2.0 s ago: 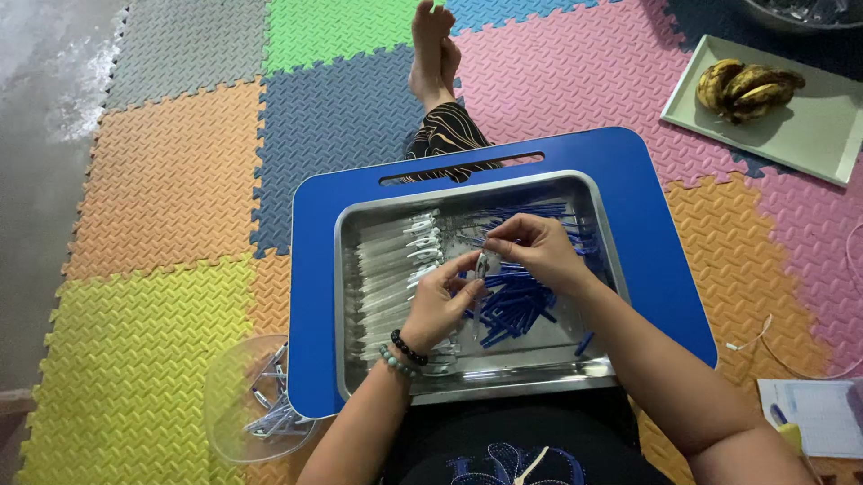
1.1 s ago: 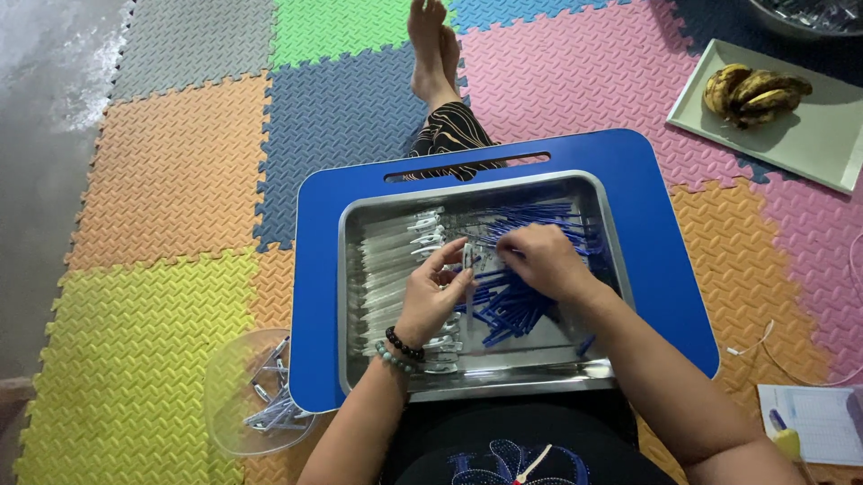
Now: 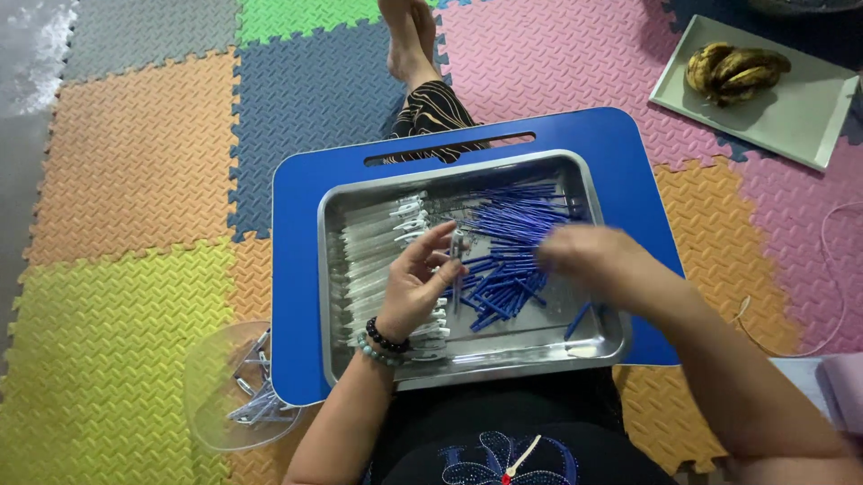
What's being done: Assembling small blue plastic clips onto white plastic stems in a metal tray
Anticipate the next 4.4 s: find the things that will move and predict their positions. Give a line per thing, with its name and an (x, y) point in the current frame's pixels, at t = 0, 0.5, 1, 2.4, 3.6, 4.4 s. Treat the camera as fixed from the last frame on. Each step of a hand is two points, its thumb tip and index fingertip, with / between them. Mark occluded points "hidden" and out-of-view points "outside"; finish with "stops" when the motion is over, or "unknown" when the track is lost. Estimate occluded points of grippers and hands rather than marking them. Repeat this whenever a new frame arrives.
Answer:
clear pen barrel with white clip: (457, 267) (450, 262) (445, 259) (459, 264) (458, 260) (465, 245)
left hand: (460, 263)/(453, 222) (449, 256)/(441, 218) (444, 252)/(436, 217) (469, 269)/(464, 233) (465, 264)/(463, 234) (464, 262)/(467, 248)
right hand: (550, 268)/(540, 261) (512, 321)/(512, 315) (486, 248)/(490, 241) (471, 226)/(474, 194) (469, 222)/(467, 204) (487, 203)/(481, 208)

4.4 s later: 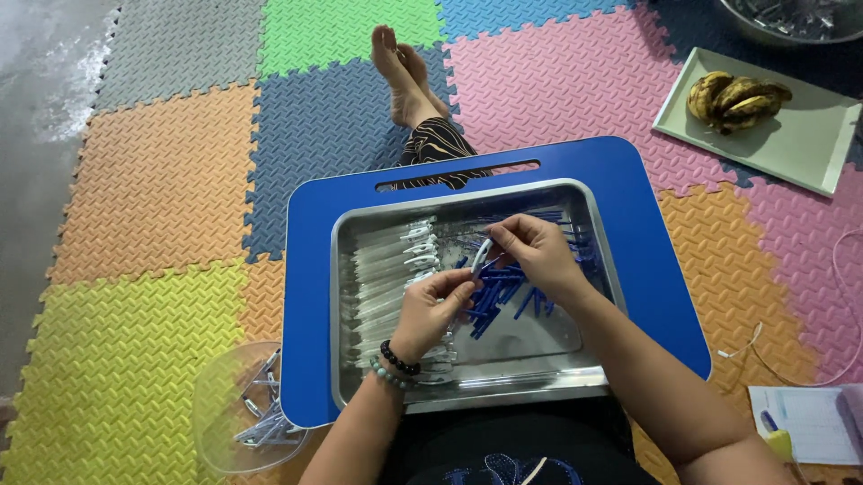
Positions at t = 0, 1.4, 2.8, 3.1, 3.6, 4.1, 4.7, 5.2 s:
clear pen barrel with white clip: (473, 269) (249, 339) hidden hidden hidden hidden hidden hidden
clear pen barrel with white clip: hidden hidden (450, 250) (464, 267) (467, 269) (461, 265) stops
left hand: (473, 286)/(475, 271) (254, 354)/(250, 348) (450, 264)/(453, 247) (464, 282)/(465, 264) (467, 285)/(469, 267) (462, 277)/(463, 259) (458, 280)/(460, 262) (458, 284)/(458, 252)
right hand: (495, 229)/(489, 233) (476, 255)/(479, 256) (485, 247)/(480, 233) (493, 227)/(494, 213) (481, 239)/(483, 229) (506, 236)/(505, 229) (531, 252)/(536, 249) (510, 235)/(511, 223)

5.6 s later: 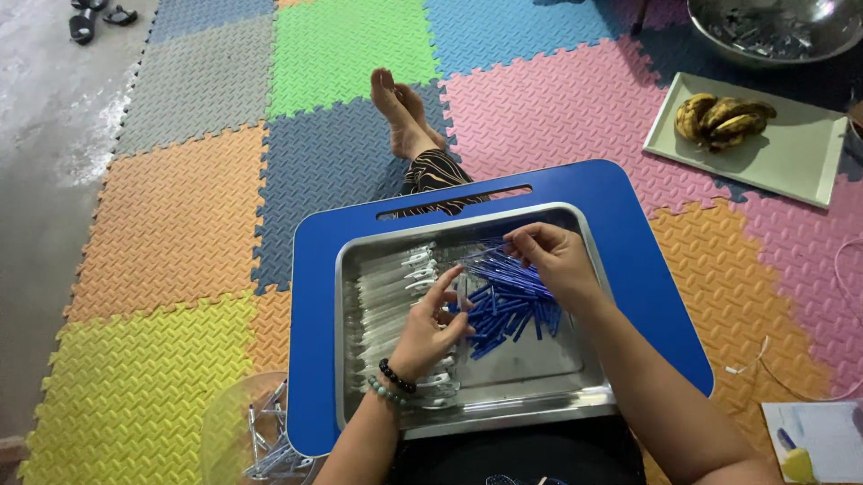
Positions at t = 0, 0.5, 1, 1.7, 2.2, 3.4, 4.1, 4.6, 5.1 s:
clear pen barrel with white clip: (461, 304) (467, 301) (481, 311) (459, 304) (459, 307) (470, 308) (476, 310) (476, 314) (472, 307)
thin blue ink refill: (488, 251) (496, 259) (488, 277) hidden hidden hidden hidden hidden hidden
blue plastic pen plunger: hidden hidden hidden hidden hidden (518, 244) (489, 270) (483, 279) (479, 277)
left hand: (463, 318)/(457, 266) (467, 315)/(465, 266) (483, 329)/(482, 286) (463, 312)/(453, 268) (462, 314)/(452, 269) (475, 318)/(477, 291) (478, 324)/(484, 295) (476, 326)/(482, 297) (472, 320)/(474, 293)
right hand: (514, 234)/(508, 238) (520, 228)/(511, 240) (483, 267)/(483, 267) (491, 327)/(473, 311) (483, 314)/(481, 308) (526, 230)/(518, 225) (492, 258)/(490, 244) (480, 266)/(475, 254) (475, 268)/(474, 274)

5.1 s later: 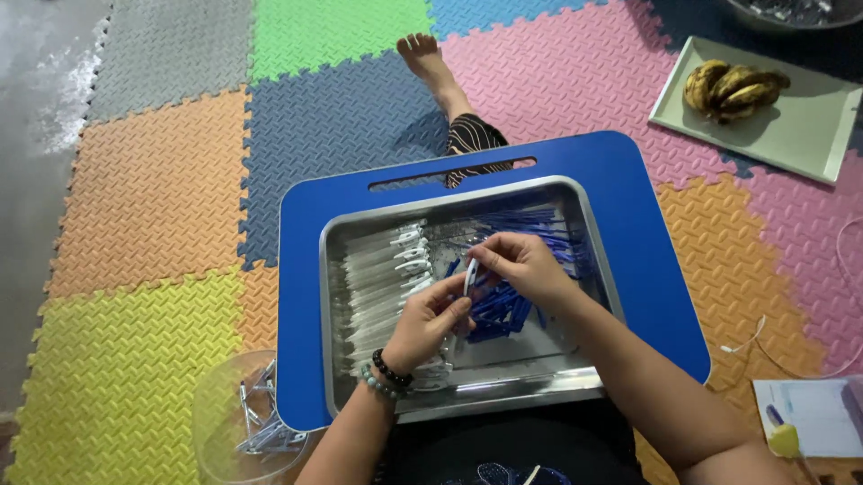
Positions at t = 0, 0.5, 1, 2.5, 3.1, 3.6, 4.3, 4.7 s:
clear pen barrel with white clip: (468, 288) (462, 281) (232, 353) hidden hidden hidden hidden hidden
clear pen barrel with white clip: hidden hidden hidden (463, 286) (446, 282) (436, 280) stops
left hand: (468, 302)/(471, 273) (463, 293)/(467, 266) (234, 368)/(235, 358) (466, 295)/(465, 277) (441, 284)/(443, 261) (435, 282)/(437, 261) stops
right hand: (473, 248)/(471, 254) (484, 240)/(475, 247) (460, 298)/(461, 294) (469, 259)/(471, 245) (495, 250)/(495, 245) (504, 257)/(510, 254) (507, 236)/(502, 231) (511, 229)/(507, 225)

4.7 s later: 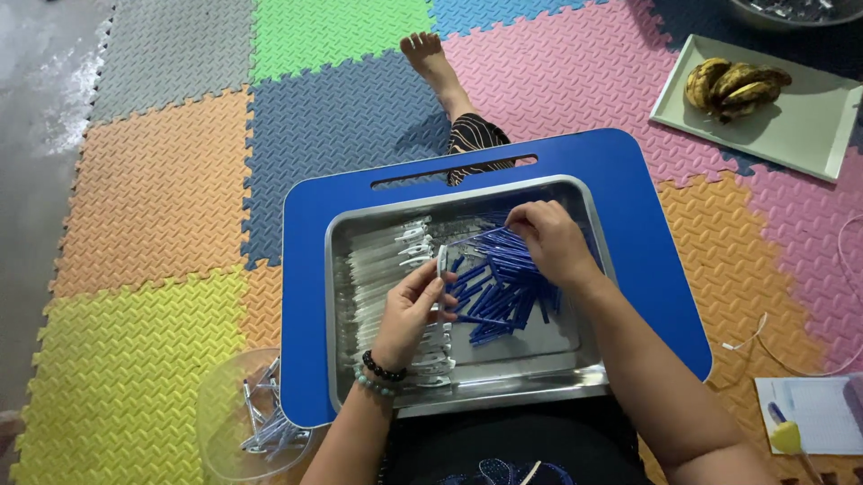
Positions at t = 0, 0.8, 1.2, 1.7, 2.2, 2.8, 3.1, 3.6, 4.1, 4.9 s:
clear pen barrel with white clip: (441, 276) (467, 293) (449, 280) (440, 277) (443, 284) (455, 287) (464, 291) (458, 287) (460, 287) (465, 292)
blue plastic pen plunger: hidden hidden hidden hidden (482, 239) (466, 263) (476, 260) (493, 227) (473, 251) (483, 250)
left hand: (437, 279)/(441, 258) (464, 300)/(472, 277) (445, 284)/(449, 260) (438, 279)/(414, 234) (435, 277)/(414, 235) (455, 292)/(454, 260) (467, 302)/(470, 273) (457, 294)/(461, 264) (459, 296)/(462, 264) (464, 300)/(469, 273)
right hand: (513, 226)/(510, 221) (499, 221)/(504, 209) (490, 261)/(499, 255) (485, 250)/(484, 240) (486, 244)/(477, 224) (472, 261)/(468, 254) (480, 249)/(476, 242) (507, 219)/(499, 212) (479, 251)/(472, 244) (491, 234)/(480, 227)

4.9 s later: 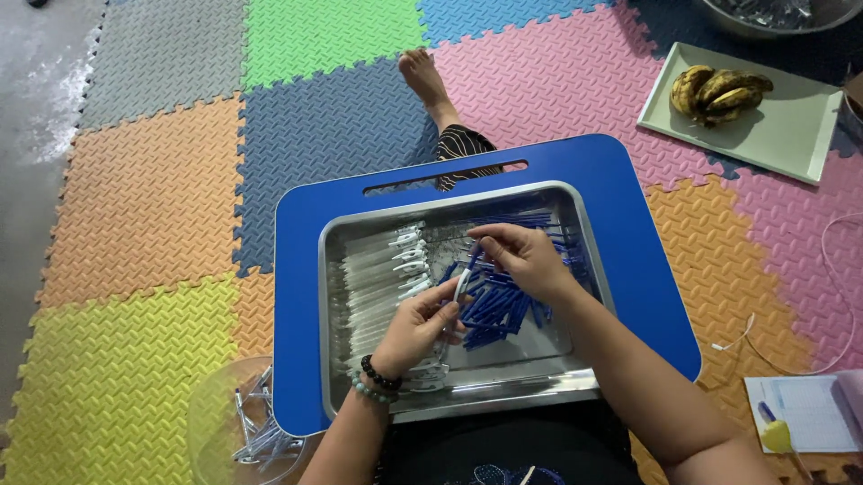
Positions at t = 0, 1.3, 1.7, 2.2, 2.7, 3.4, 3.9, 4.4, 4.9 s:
clear pen barrel with white clip: (457, 296) (454, 291) (455, 291) (454, 292) (457, 295) (459, 289) (460, 292) (387, 289) hidden
left hand: (456, 305)/(461, 277) (453, 297)/(459, 275) (454, 298)/(459, 276) (454, 299)/(459, 276) (456, 305)/(461, 282) (455, 302)/(461, 286) (460, 305)/(465, 288) (389, 297)/(389, 277) (220, 384)/(209, 371)
right hand: (482, 239)/(471, 232) (468, 251)/(467, 260) (467, 255)/(470, 268) (466, 255)/(471, 269) (468, 255)/(480, 274) (470, 245)/(481, 268) (470, 250)/(486, 275) (472, 255)/(478, 249) (467, 272)/(466, 268)

